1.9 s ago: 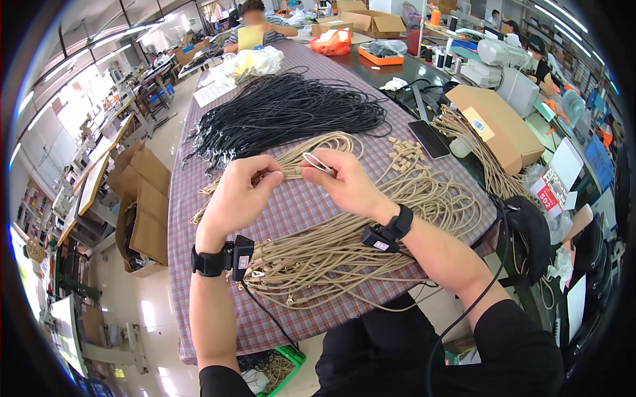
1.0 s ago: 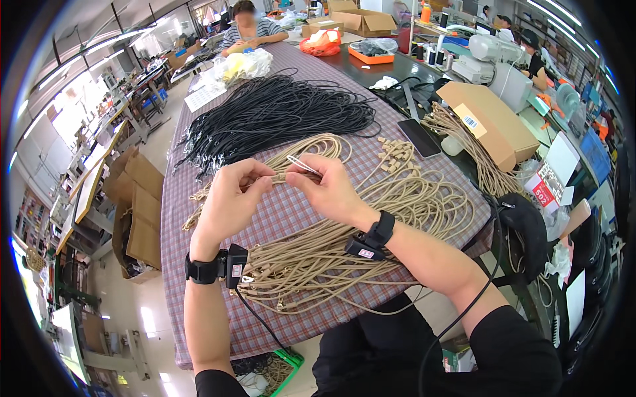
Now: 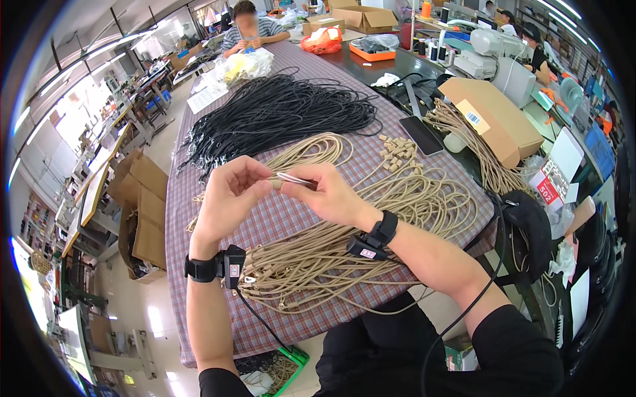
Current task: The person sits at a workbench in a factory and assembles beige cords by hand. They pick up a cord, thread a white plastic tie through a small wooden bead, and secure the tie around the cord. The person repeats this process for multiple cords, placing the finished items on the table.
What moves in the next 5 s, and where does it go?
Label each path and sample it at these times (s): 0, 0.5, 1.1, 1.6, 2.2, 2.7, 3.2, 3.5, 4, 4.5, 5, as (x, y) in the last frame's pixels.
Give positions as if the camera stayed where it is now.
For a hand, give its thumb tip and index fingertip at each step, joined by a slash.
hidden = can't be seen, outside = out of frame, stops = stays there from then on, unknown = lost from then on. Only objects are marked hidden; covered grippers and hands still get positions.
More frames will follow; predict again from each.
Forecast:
white plastic tie: (293, 179) (290, 183) (295, 171) (348, 108) (381, 136) (290, 135) (293, 81) (281, 84) (280, 135) (260, 123) (248, 151)
beige cord with metal clasps: (279, 183) (278, 187) (272, 182) (249, 172) hidden hidden hidden hidden hidden hidden hidden
beige cord with metal clasps: hidden hidden hidden hidden (223, 216) (238, 174) (242, 143) (236, 143) (209, 132) (178, 151) (182, 149)
left hand: (269, 184)/(270, 182) (267, 184)/(271, 180) (251, 178)/(254, 177) (144, 227)/(147, 227) (220, 225)/(216, 216) (212, 184)/(213, 181) (210, 149)/(210, 148) (208, 148)/(209, 147) (155, 142)/(165, 135) (107, 156)/(119, 142) (103, 158)/(115, 142)
right hand: (282, 187)/(279, 190) (284, 192)/(281, 197) (289, 181)/(292, 197) (342, 114)/(353, 130) (373, 142)/(380, 145) (271, 131)/(273, 155) (276, 91)/(282, 106) (266, 100)/(271, 112) (260, 183)/(250, 157) (257, 116)/(249, 136) (243, 148)/(246, 162)

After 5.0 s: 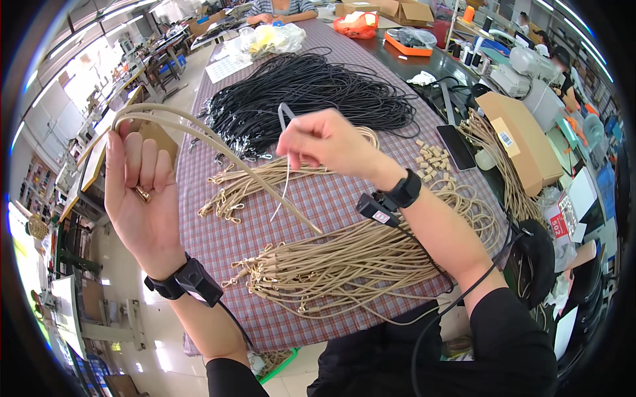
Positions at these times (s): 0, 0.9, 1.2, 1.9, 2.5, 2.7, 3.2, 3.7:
white plastic tie: (287, 144) (345, 90) (406, 65) (442, 22) (479, 55) (480, 76) (466, 96) (470, 94)
beige cord with metal clasps: (211, 137) (196, 131) (239, 103) (238, 72) (334, 102) (366, 126) (378, 158) (420, 167)
left hand: (107, 143)/(124, 124) (67, 195)/(73, 193) (97, 170)/(105, 169) (113, 166)/(121, 165) (191, 179)/(195, 182) (218, 196)/(220, 199) (246, 216)/(246, 214) (374, 152)/(379, 146)
right hand: (283, 141)/(283, 156) (354, 90)/(357, 114) (414, 64)/(407, 75) (489, 45)/(465, 22) (509, 55)/(490, 47) (505, 63)/(496, 63) (483, 59)/(468, 67) (463, 61)/(457, 83)

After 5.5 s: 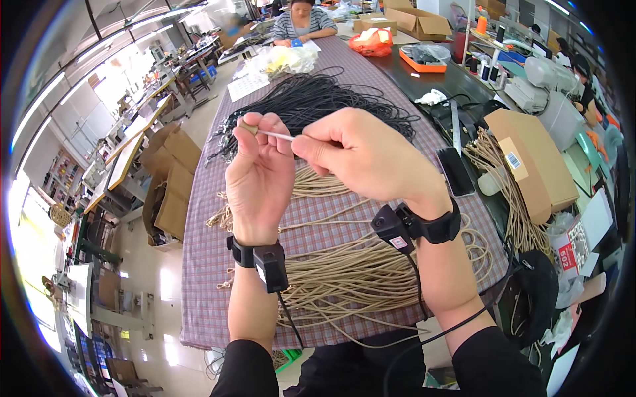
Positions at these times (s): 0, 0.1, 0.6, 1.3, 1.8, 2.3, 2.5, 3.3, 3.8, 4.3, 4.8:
white plastic tie: (281, 136) (285, 135) (263, 138) (383, 35) (498, 83) (516, 82) (518, 84) (506, 78) (348, 57) (317, 69) (292, 139)
beige cord with metal clasps: (323, 217) (329, 217) (338, 214) (392, 173) (390, 115) (394, 118) (396, 122) (378, 122) (295, 174) (278, 192) (259, 162)
small wooden bead: (248, 127) (264, 128) (303, 106) (371, 77) (452, 97) (487, 88) (489, 89) (473, 83) (318, 118) (293, 136) (270, 152)
left hand: (227, 132)/(245, 121) (242, 131)/(255, 118) (273, 121)/(306, 119) (383, 188)/(350, 124) (284, 150)/(292, 162) (270, 172)/(274, 176) (280, 181)/(284, 180) (263, 182)/(270, 173) (286, 184)/(280, 152) (282, 136)/(295, 147) (275, 155)/(274, 158)
right hand: (297, 149)/(323, 166) (297, 146)/(319, 162) (292, 133)/(293, 142) (380, 49)/(347, 68) (515, 77)/(500, 72) (506, 80)/(494, 71) (508, 81)/(497, 73) (491, 73)/(478, 73) (326, 90)/(319, 101) (299, 106)/(296, 111) (285, 161)/(269, 136)

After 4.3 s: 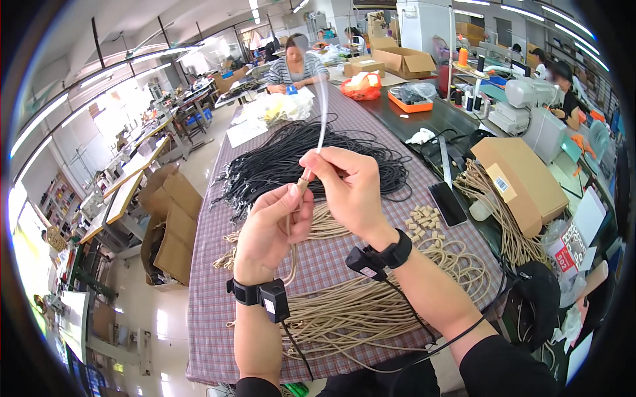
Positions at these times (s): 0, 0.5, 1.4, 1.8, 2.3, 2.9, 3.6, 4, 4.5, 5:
white plastic tie: (323, 124) (306, 187) hidden hidden hidden hidden hidden (309, 163) (419, 87) (361, 150)
beige cord with metal clasps: (292, 233) (274, 207) (292, 196) (293, 194) (242, 288) (245, 287) (244, 277) (243, 275) (253, 277) (257, 275)
small wooden bead: (303, 184) (284, 198) (307, 182) hidden hidden hidden hidden hidden hidden hidden
left hand: (293, 183)/(305, 194) (286, 201)/(286, 203) (310, 192)/(305, 189) (306, 190)/(302, 185) (317, 195)/(307, 199) (317, 195)/(305, 201) (309, 186)/(296, 191) (300, 176)/(297, 190) (312, 179)/(302, 189) (329, 188)/(318, 196)
right hand: (309, 157)/(305, 162) (300, 206)/(287, 184) (320, 180)/(316, 176) (323, 182)/(329, 183) (330, 186)/(335, 184) (331, 180)/(337, 176) (314, 165)/(314, 165) (308, 168)/(297, 155) (440, 99)/(424, 102) (330, 162)/(332, 164)

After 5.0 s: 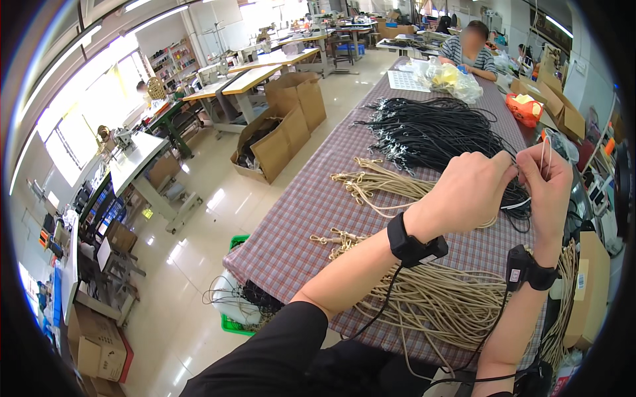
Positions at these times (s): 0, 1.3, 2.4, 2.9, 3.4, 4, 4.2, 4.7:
white plastic tie: (545, 164) hidden (515, 165) (529, 166) (533, 176) (545, 173) (534, 175) (530, 160)
beige cord with metal clasps: (393, 209) (539, 184) (500, 152) (503, 152) (485, 149) (515, 160) (515, 153) (508, 154)
small wooden bead: hidden hidden hidden (486, 145) (501, 152) (500, 153) (502, 146) (493, 146)
left hand: (510, 176)/(497, 176) (475, 162)/(468, 166) (487, 147)/(482, 150) (478, 134)/(480, 145) (476, 151)/(480, 143) (481, 143)/(487, 138) (477, 141)/(485, 135) (476, 137)/(478, 141)

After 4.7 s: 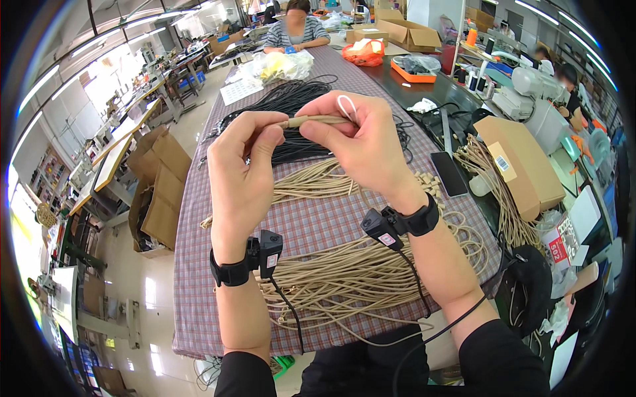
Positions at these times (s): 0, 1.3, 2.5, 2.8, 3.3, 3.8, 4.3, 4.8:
white plastic tie: (347, 108) (345, 111) (374, 96) (371, 108) (436, 110) hidden hidden hidden
beige cord with metal clasps: (318, 119) (318, 123) (335, 124) (304, 147) hidden hidden hidden hidden
small wooden bead: (296, 122) (286, 134) (316, 134) hidden hidden hidden hidden hidden
left hand: (273, 126)/(279, 127) (275, 126)/(288, 131) (306, 137)/(305, 137) (261, 168)/(262, 172) (267, 277)/(263, 274) (346, 329)/(345, 326) (368, 319)/(357, 300) (362, 342)/(359, 314)
right hand: (303, 127)/(302, 122) (306, 131)/(303, 134) (339, 127)/(340, 131) (338, 141)/(358, 145) (398, 125)/(405, 115) unknown

